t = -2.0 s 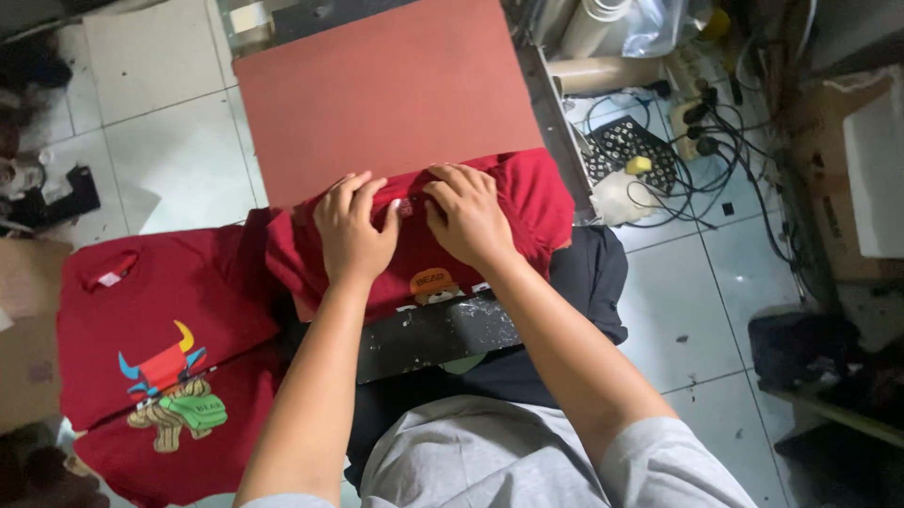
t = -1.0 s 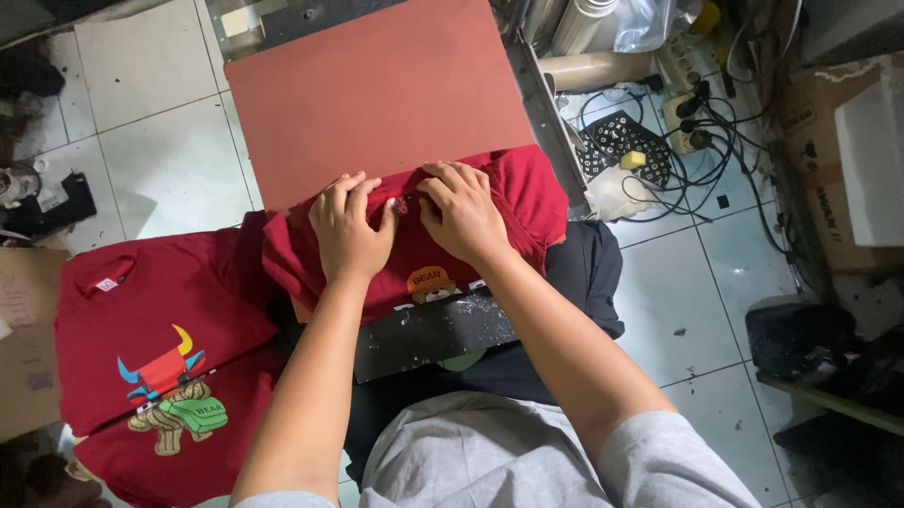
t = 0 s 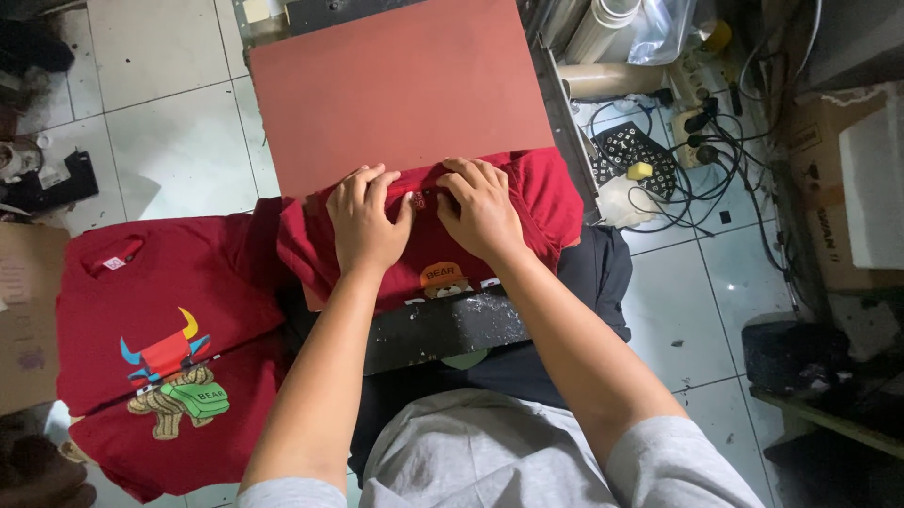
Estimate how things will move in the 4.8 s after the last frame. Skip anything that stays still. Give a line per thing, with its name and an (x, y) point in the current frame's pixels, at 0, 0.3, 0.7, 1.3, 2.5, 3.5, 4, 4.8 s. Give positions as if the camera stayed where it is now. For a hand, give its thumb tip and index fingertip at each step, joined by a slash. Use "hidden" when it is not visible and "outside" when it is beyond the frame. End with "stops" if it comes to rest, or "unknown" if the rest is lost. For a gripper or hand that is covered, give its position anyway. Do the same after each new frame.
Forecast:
red T-shirt with orange-hatted bear print: (435, 248) (437, 248) (439, 246) (439, 243) (436, 250) (433, 265) (431, 272) (434, 261)
left hand: (407, 197)/(397, 177) (409, 198)/(398, 177) (410, 198)/(402, 175) (406, 191)/(399, 172) (368, 189)/(365, 190) (353, 231)/(358, 233) (369, 235)/(368, 233) (373, 206)/(367, 199)
right hand: (441, 202)/(441, 186) (441, 201)/(441, 185) (441, 198)/(442, 182) (445, 197)/(444, 182) (481, 181)/(489, 174) (495, 201)/(498, 198) (479, 222)/(482, 203) (482, 189)/(483, 170)

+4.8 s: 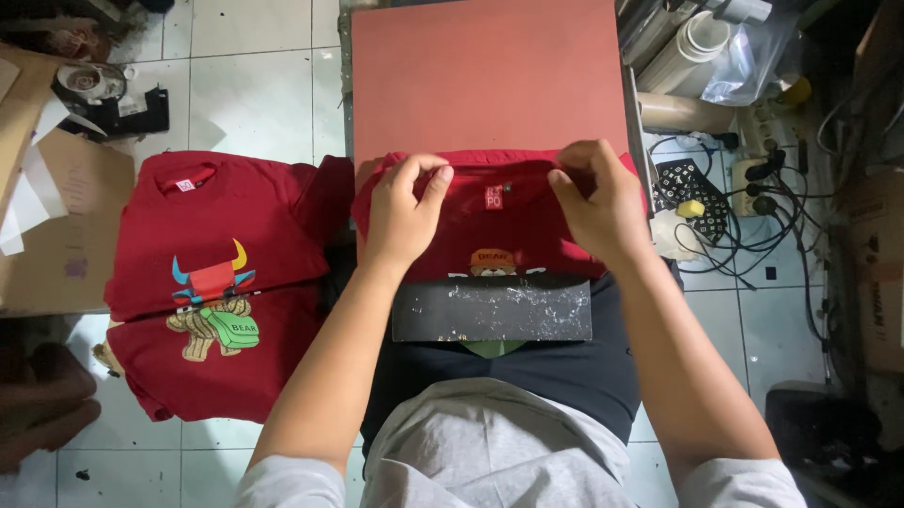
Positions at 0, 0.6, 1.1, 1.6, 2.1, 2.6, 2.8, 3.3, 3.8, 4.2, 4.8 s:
left hand: (448, 171)/(443, 164) (480, 199)/(475, 185) (479, 197)/(484, 182) (479, 198)/(487, 172) (476, 206)/(478, 196) (485, 207)/(482, 191) (486, 206)/(481, 191) (482, 208)/(479, 194) (466, 184)/(462, 163) (462, 182)/(461, 176) (472, 186)/(466, 183)
right hand: (554, 177)/(560, 158) (500, 214)/(501, 199) (500, 210)/(494, 179) (500, 212)/(496, 189) (500, 209)/(497, 185) (501, 207)/(502, 177) (501, 207)/(500, 182) (500, 208)/(497, 173) (515, 181)/(523, 166) (508, 190)/(516, 169) (502, 204)/(507, 185)

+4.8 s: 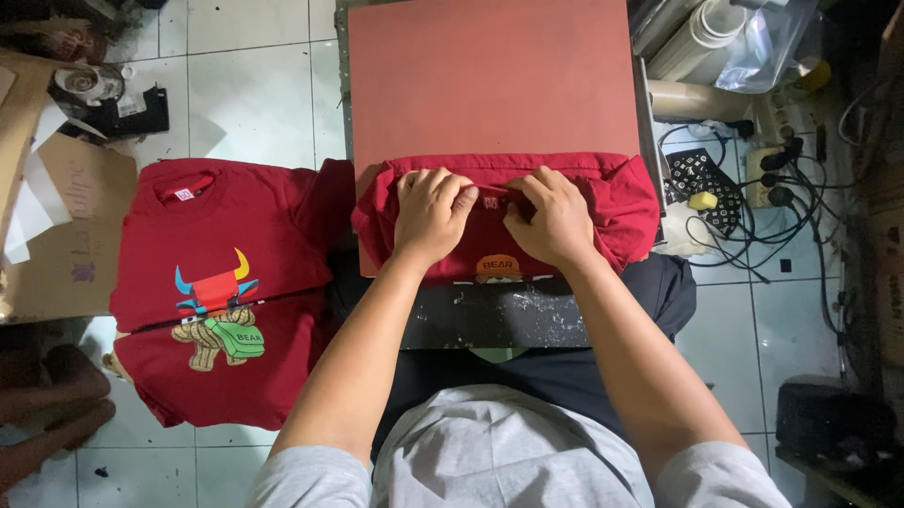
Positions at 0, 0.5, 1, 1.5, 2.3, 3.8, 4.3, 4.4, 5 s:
red T-shirt with orange-hatted bear print: (494, 240) (494, 240) (496, 241) (495, 242) (494, 242) (495, 236) (492, 231) (492, 230) (489, 129)
left hand: (476, 192)/(468, 187) (476, 187)/(464, 189) (477, 190)/(468, 190) (480, 199)/(469, 191) (470, 192)/(468, 172) (451, 184)/(450, 174) (400, 243)/(404, 230) (390, 238)/(395, 232) (405, 221)/(381, 205)
right hand: (507, 209)/(512, 190) (503, 211)/(512, 185) (498, 203)/(514, 191) (509, 195)/(512, 185) (496, 205)/(500, 181) (536, 185)/(542, 171) (584, 245)/(589, 238) (591, 237)/(592, 235) (588, 206)/(617, 182)

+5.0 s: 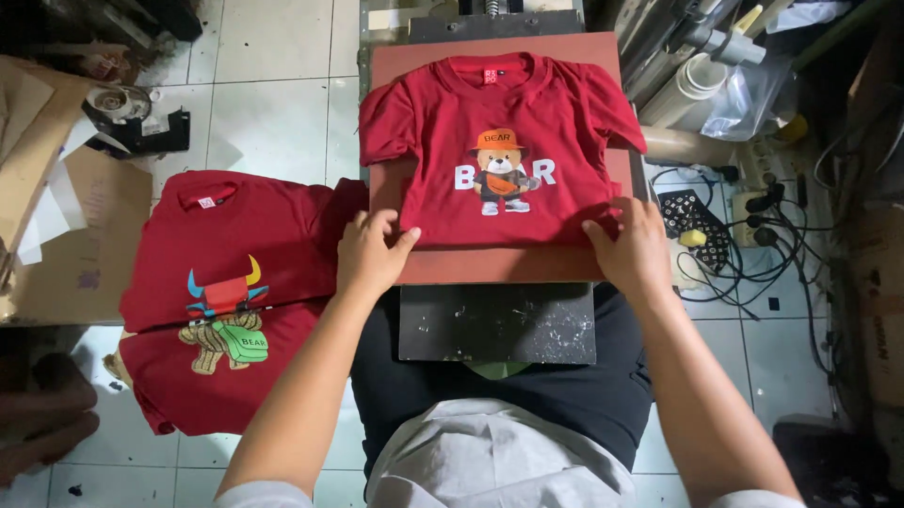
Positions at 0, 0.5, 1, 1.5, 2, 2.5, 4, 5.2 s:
red T-shirt with orange-hatted bear print: (497, 155) (497, 159) (511, 196) (526, 99) (497, 161) (496, 172) (496, 193) (496, 183)
left hand: (416, 234)/(394, 220) (422, 209)/(414, 211) (347, 168)/(351, 179) (370, 77)/(365, 76) (412, 215)/(400, 212) (402, 244)/(394, 229) (412, 285)/(398, 271) (449, 195)/(460, 174)
right hand: (586, 228)/(613, 208) (583, 213)/(595, 218) (678, 170)/(685, 165) (676, 106)/(703, 59) (590, 220)/(596, 211) (593, 237)/(610, 218) (610, 276)/(626, 255) (539, 203)/(538, 188)

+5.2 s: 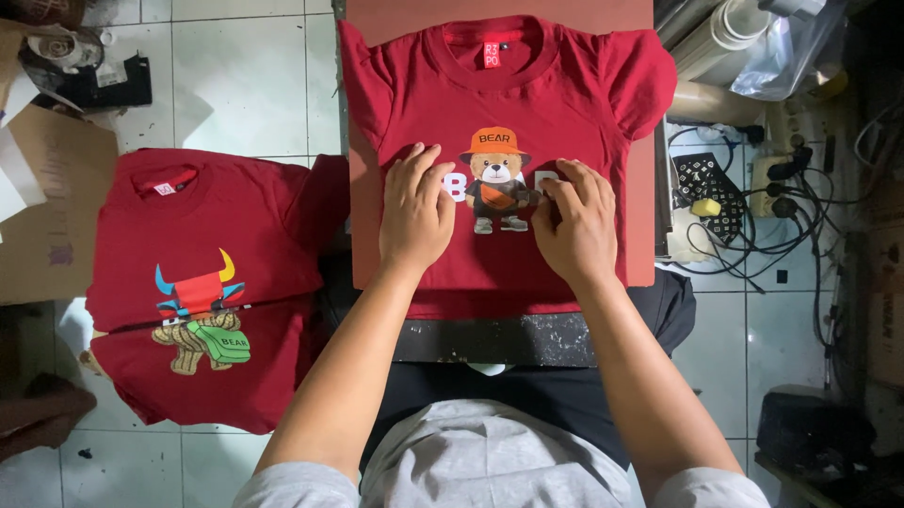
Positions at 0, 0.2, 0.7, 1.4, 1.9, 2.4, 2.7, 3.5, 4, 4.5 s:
left hand: (441, 190)/(454, 164) (453, 188)/(454, 164) (443, 188)/(453, 167) (447, 188)/(453, 169) (455, 193)/(455, 170) (457, 193)/(454, 170) (455, 195)/(455, 170) (448, 188)/(455, 171) (465, 193)/(455, 172) (445, 185)/(455, 172)
right hand: (545, 200)/(545, 185) (546, 202)/(545, 186) (536, 205)/(530, 171) (520, 216)/(532, 178) (526, 214)/(539, 194) (526, 214)/(538, 192) (526, 214)/(538, 192) (526, 214)/(539, 194) (526, 215)/(539, 193) (489, 214)/(499, 173)

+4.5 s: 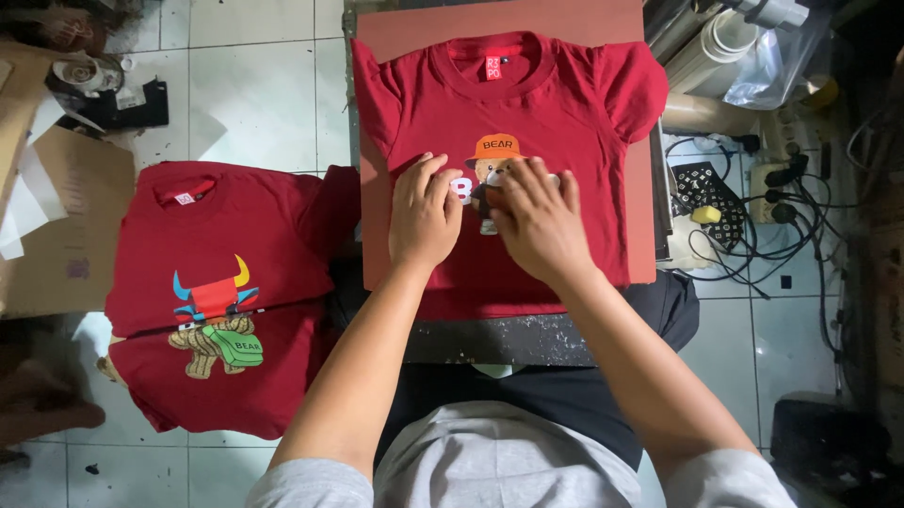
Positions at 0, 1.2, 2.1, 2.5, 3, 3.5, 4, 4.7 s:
left hand: (450, 187)/(460, 175) (443, 189)/(455, 172) (443, 192)/(455, 174) (442, 190)/(454, 171) (447, 189)/(453, 169) (442, 192)/(455, 173) (489, 227)/(476, 178) (466, 213)/(472, 175)
right hand: (492, 214)/(501, 175) (549, 207)/(554, 192) (551, 203)/(562, 183) (501, 203)/(516, 162) (540, 204)/(561, 167) (545, 203)/(559, 173) (525, 226)/(551, 176) (536, 218)/(545, 176)

